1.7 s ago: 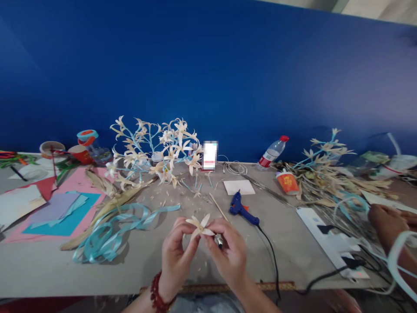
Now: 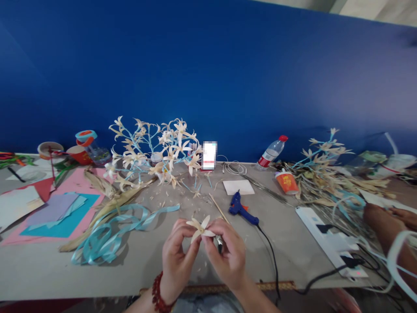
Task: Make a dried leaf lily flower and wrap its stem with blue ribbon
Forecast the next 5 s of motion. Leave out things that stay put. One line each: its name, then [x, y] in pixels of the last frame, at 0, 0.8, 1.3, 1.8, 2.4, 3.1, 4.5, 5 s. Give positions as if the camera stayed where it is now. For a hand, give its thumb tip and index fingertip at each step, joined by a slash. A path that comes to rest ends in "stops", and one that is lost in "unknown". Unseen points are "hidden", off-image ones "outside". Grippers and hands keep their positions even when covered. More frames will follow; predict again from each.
dried leaf lily flower: [200, 229] [198, 221] [197, 221] [194, 217] [181, 215] [185, 222] [196, 243] [194, 235]
left hand: [199, 236]/[201, 241] [198, 230]/[197, 232] [198, 231]/[196, 230] [194, 229]/[195, 230] [178, 222]/[180, 223] [183, 225]/[185, 222] [194, 243]/[193, 249] [192, 238]/[194, 236]
right hand: [208, 235]/[205, 239] [204, 231]/[202, 233] [206, 230]/[203, 233] [218, 227]/[214, 223] [277, 215]/[271, 214] [207, 224]/[208, 229] [200, 245]/[198, 248] [201, 242]/[198, 233]

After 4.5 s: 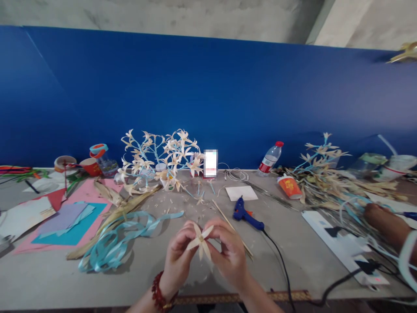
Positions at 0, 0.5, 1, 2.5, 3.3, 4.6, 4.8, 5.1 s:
dried leaf lily flower: [201, 240] [198, 233] [189, 222] [193, 224] [177, 234] [220, 217] [226, 207] [226, 209]
left hand: [198, 240]/[198, 248] [196, 236]/[199, 237] [194, 228]/[194, 235] [195, 229]/[197, 233] [171, 231]/[172, 240] [203, 227]/[203, 210] [203, 233]/[198, 204] [207, 229]/[214, 218]
right hand: [204, 240]/[202, 242] [205, 237]/[202, 229] [242, 221]/[243, 237] [207, 226]/[201, 224] unknown

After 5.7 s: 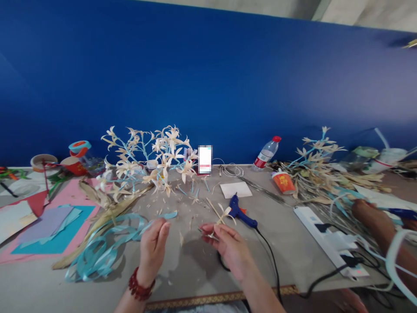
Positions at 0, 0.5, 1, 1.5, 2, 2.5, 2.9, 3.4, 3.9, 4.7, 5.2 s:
dried leaf lily flower: [223, 217] [227, 210] [229, 211] [239, 206] [219, 221] [198, 236] [192, 230] [144, 230] [137, 237] [184, 228] [186, 221]
blue hot glue gun: [240, 213] [240, 213] [240, 213] [240, 213] [240, 213] [240, 213] [240, 213] [240, 213] [240, 213] [239, 208] [242, 230]
light blue satin ribbon: [108, 245] [108, 245] [108, 245] [108, 245] [108, 245] [108, 245] [108, 245] [108, 245] [100, 250] [110, 246] [110, 246]
left hand: [170, 224]/[168, 238] [171, 237]/[172, 226] [191, 231]/[194, 234] [155, 228]/[158, 212] [176, 243]/[181, 232] [194, 244]/[195, 247] [192, 241]/[192, 241] [146, 242]/[148, 241] [136, 248]/[137, 247] [182, 240]/[182, 240] [188, 234]/[187, 236]
right hand: [215, 226]/[208, 228] [220, 222]/[213, 224] [222, 226]/[214, 231] [232, 218]/[225, 222] [210, 234]/[204, 240] [196, 250]/[186, 247] [192, 248]/[190, 255] [191, 229]/[188, 230] [162, 219]/[161, 221] [242, 214]/[240, 209] [233, 237]/[230, 234]

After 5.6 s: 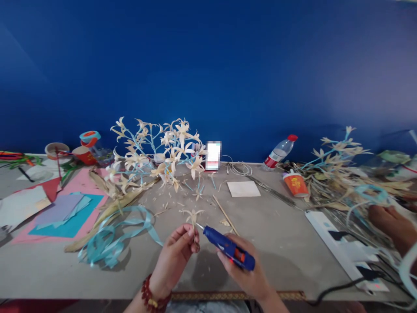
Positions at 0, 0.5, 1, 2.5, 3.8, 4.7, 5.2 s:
dried leaf lily flower: [193, 216] [191, 216] [191, 217] [190, 217] [149, 220] [187, 216] [199, 219]
blue hot glue gun: [228, 248] [223, 246] [223, 247] [221, 249] [244, 214] stops
light blue satin ribbon: [117, 237] [117, 237] [117, 237] [117, 237] [110, 240] [118, 248] [137, 244]
left hand: [194, 231]/[193, 234] [193, 230]/[193, 235] [192, 231]/[192, 234] [193, 232]/[192, 237] [153, 232]/[154, 238] [186, 230]/[187, 236] [199, 232]/[199, 234]
right hand: [221, 250]/[224, 238] [219, 250]/[219, 249] [218, 251]/[219, 249] [217, 253]/[221, 257] [183, 219]/[186, 218] [208, 238]/[207, 232] [207, 232]/[209, 231]

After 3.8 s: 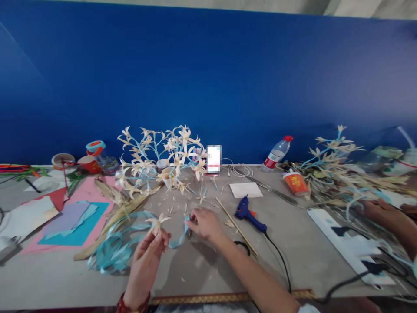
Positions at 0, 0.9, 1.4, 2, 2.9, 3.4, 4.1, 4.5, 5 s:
dried leaf lily flower: [158, 223] [193, 218] [205, 219] [206, 220] stops
light blue satin ribbon: [123, 243] [140, 241] [156, 238] [152, 238] stops
left hand: [162, 235]/[163, 241] [194, 231]/[195, 236] [207, 232]/[207, 234] [208, 234]/[208, 236] [208, 236]/[210, 238] [208, 235]/[208, 238] [208, 236]/[209, 237] [207, 235]/[208, 238] [207, 236]/[206, 240]
right hand: [189, 222]/[192, 221] [216, 236]/[214, 231] [214, 231]/[216, 230] [209, 231]/[213, 234] [207, 228]/[215, 232] [208, 229]/[213, 229] [207, 229]/[211, 229] [208, 229]/[210, 230] [211, 230]/[214, 224]

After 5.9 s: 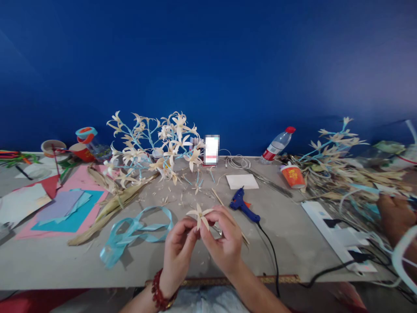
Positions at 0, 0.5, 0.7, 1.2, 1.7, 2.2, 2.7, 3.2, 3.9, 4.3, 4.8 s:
dried leaf lily flower: [200, 217] [202, 217] [203, 217] [202, 218] [198, 213] [197, 213] [199, 216] [189, 208] [188, 208] [190, 210] [196, 213]
left hand: [199, 228]/[201, 231] [200, 231]/[203, 232] [199, 231]/[203, 234] [197, 229]/[202, 232] [196, 225]/[197, 229] [198, 228]/[200, 228] [199, 229]/[200, 233] [191, 219]/[191, 225] [189, 219]/[189, 223] [191, 222]/[191, 227] [197, 225]/[196, 229]
right hand: [204, 222]/[202, 228] [205, 225]/[204, 229] [205, 224]/[205, 229] [205, 226]/[204, 231] [209, 222]/[210, 225] [199, 221]/[199, 220] [199, 225]/[201, 225] [211, 213]/[213, 217] [227, 192]/[232, 195] [214, 165]/[218, 168] [211, 223]/[208, 214]

